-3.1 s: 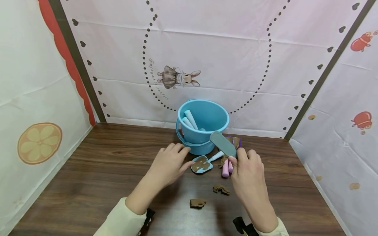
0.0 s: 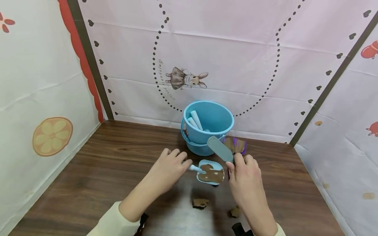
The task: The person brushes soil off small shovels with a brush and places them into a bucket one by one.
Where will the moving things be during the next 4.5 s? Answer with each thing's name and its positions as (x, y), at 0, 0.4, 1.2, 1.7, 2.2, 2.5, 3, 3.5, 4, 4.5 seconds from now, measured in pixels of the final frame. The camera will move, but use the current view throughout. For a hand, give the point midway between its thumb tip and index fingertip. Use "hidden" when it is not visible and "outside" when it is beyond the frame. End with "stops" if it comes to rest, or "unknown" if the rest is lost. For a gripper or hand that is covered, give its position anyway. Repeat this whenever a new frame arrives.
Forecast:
grey-green scrub brush: (223, 151) (218, 154) (207, 161) (203, 164) (217, 158) (215, 158) (214, 159) (203, 166) (218, 156) (205, 165)
light blue toy shovel: (202, 170) (199, 169) (197, 164) (205, 153) (200, 161) (199, 161) (201, 163) (203, 154) (198, 162) (196, 161)
right hand: (223, 162) (219, 167) (210, 172) (207, 174) (219, 164) (216, 167) (216, 167) (208, 172) (219, 165) (210, 172)

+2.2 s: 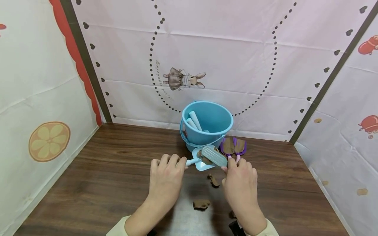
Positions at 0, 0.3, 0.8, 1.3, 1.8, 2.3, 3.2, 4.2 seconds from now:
grey-green scrub brush: (217, 158) (214, 158) (214, 160) (203, 166) (218, 156) (205, 165) (206, 165) (210, 164)
left hand: (179, 162) (178, 163) (180, 164) (177, 165) (177, 166) (176, 167) (174, 168) (170, 166)
right hand: (219, 164) (216, 167) (216, 167) (208, 173) (219, 165) (210, 173) (208, 171) (213, 171)

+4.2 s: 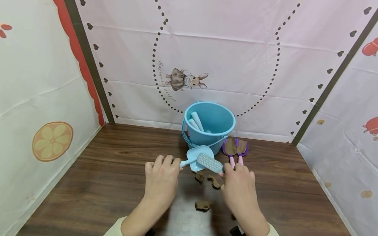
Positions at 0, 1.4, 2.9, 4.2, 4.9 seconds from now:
grey-green scrub brush: (213, 165) (204, 167) (231, 153) (228, 153) (203, 167)
light blue toy shovel: (193, 161) (202, 157) (197, 162) (198, 169) (195, 172)
left hand: (173, 167) (179, 170) (178, 166) (188, 174) (189, 173)
right hand: (215, 172) (208, 175) (231, 165) (229, 166) (207, 177)

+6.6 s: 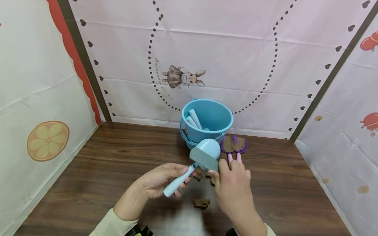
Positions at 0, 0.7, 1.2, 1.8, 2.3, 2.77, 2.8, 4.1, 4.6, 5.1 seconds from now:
grey-green scrub brush: (207, 161) (203, 164) (217, 153) (231, 145) (232, 145) (233, 145) (233, 145) (236, 145) (234, 146) (233, 146)
light blue toy shovel: (193, 167) (193, 169) (193, 166) (196, 167) (196, 167) (196, 167) (196, 167) (201, 118) (201, 126) (202, 126)
left hand: (183, 171) (184, 171) (184, 170) (185, 172) (185, 172) (185, 172) (185, 172) (186, 123) (189, 121) (191, 120)
right hand: (209, 170) (206, 174) (215, 164) (228, 157) (230, 157) stops

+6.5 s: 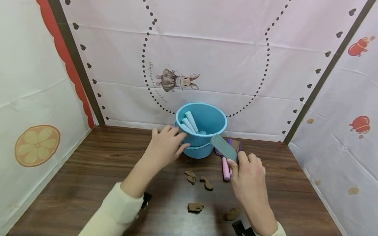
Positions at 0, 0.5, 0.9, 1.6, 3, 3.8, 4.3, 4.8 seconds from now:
purple shovel with pink handle: (224, 160) (224, 160) (224, 160) (224, 160) (221, 153) (220, 151) (205, 165) (188, 163)
left hand: (181, 141) (175, 156) (176, 158) (188, 163) (216, 166) (211, 159) (186, 167) (170, 163)

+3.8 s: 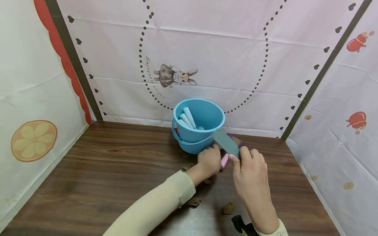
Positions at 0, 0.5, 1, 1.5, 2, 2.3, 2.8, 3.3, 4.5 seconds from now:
grey-green scrub brush: (228, 144) (223, 146) (218, 148) (211, 152) (194, 163) (203, 159) (195, 164) (213, 155) (192, 165)
purple shovel with pink handle: (217, 147) (202, 161) (185, 159) (185, 157) (192, 152) (187, 157) (191, 151) (186, 160) (191, 154)
left hand: (209, 155) (183, 163) (167, 159) (167, 156) (169, 155) (171, 157) (168, 159) (169, 160) (165, 162)
right hand: (226, 158) (222, 159) (217, 161) (211, 164) (196, 173) (205, 168) (199, 170) (213, 160) (196, 173)

